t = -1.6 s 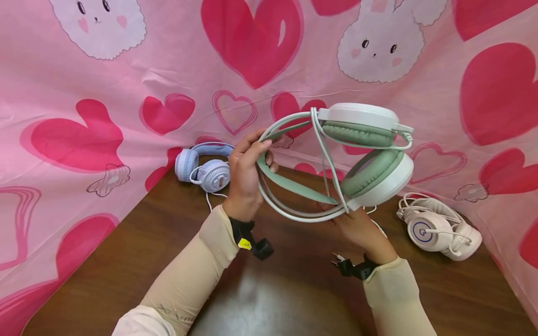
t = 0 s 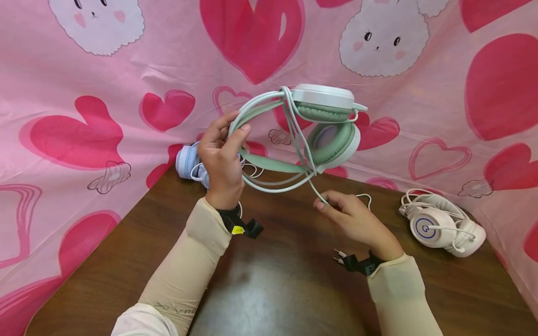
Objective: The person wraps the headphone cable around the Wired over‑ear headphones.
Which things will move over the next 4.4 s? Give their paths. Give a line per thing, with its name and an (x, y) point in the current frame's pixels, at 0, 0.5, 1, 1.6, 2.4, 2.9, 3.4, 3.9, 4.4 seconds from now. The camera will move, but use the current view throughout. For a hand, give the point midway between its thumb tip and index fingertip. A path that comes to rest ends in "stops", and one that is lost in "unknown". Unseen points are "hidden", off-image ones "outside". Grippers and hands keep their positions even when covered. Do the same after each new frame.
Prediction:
green and white wired headphones: (303, 136) (295, 136) (302, 144) (318, 163) (324, 184) (324, 202) (329, 212) (332, 222) (336, 237)
left hand: (241, 117) (247, 120) (269, 131) (294, 147) (311, 166) (319, 181) (322, 189) (320, 194) (317, 202)
right hand: (318, 209) (326, 208) (332, 208) (335, 209) (349, 217) (359, 225) (363, 221) (370, 224) (374, 238)

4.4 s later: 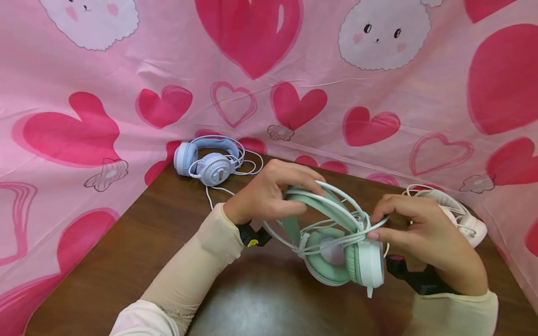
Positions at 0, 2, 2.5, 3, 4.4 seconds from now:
green and white wired headphones: (335, 235) (378, 234) (369, 182) (352, 157) (330, 142)
left hand: (315, 199) (291, 157) (277, 140) (267, 132) (255, 123)
right hand: (373, 236) (375, 202) (342, 202) (334, 208) (331, 210)

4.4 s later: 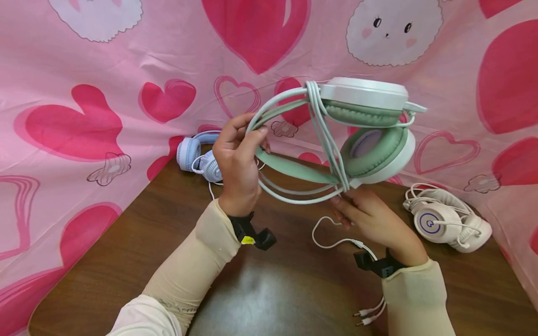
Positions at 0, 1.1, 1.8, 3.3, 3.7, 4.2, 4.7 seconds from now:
green and white wired headphones: (338, 140) (316, 141) (326, 168) (327, 213) (327, 218) (331, 228) (336, 246)
left hand: (262, 119) (281, 131) (312, 152) (328, 195) (326, 197) (325, 197) (322, 200)
right hand: (336, 208) (341, 211) (337, 217) (363, 223) (368, 222) (376, 222) (373, 226)

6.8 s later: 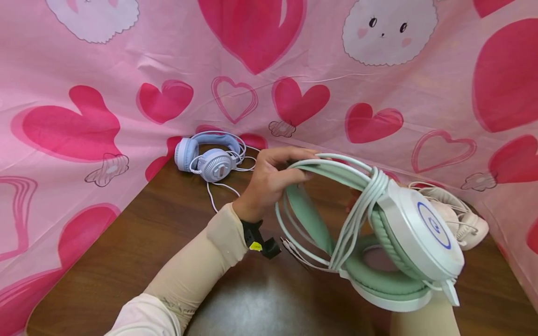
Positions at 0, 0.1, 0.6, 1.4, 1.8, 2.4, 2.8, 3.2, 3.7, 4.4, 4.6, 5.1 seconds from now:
green and white wired headphones: (374, 233) (375, 233) (379, 216) (354, 163) (336, 146) (324, 137) (318, 137) (308, 137) (322, 159) (345, 237) (343, 250) (344, 259)
left hand: (312, 165) (312, 164) (305, 151) (277, 130) (264, 121) (255, 115) (250, 116) (254, 125) (289, 146) (342, 204) (341, 212) (339, 220)

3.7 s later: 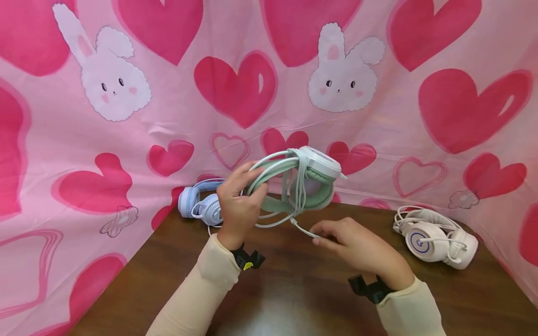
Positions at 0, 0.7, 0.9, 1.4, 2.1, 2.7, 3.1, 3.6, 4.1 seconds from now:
green and white wired headphones: (294, 184) (320, 247) (320, 259) (320, 267) (320, 275) (305, 266) (301, 258) (295, 253) (288, 253)
left hand: (264, 175) (315, 219) (316, 227) (313, 233) (304, 231) (294, 218) (288, 210) (283, 206) (275, 209)
right hand: (312, 244) (329, 257) (332, 263) (336, 264) (341, 259) (326, 236) (315, 215) (302, 226) (298, 225)

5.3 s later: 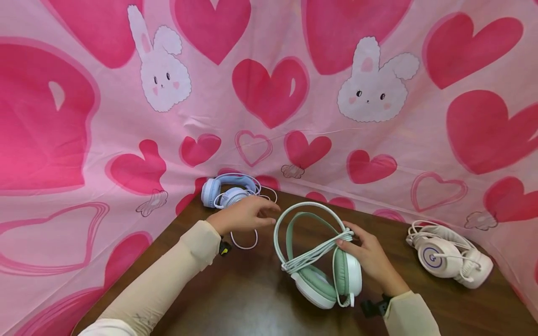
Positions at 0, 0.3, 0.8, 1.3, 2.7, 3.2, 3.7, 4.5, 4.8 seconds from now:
green and white wired headphones: (319, 258) (326, 251) (336, 239) (340, 231) (348, 224) stops
left hand: (277, 219) (269, 214) (247, 200) (233, 193) (214, 177) (214, 180) (216, 182) (217, 187) (217, 187)
right hand: (340, 234) (349, 230) (360, 225) (364, 222) (370, 220) (373, 222) (372, 225) (377, 228) (381, 229)

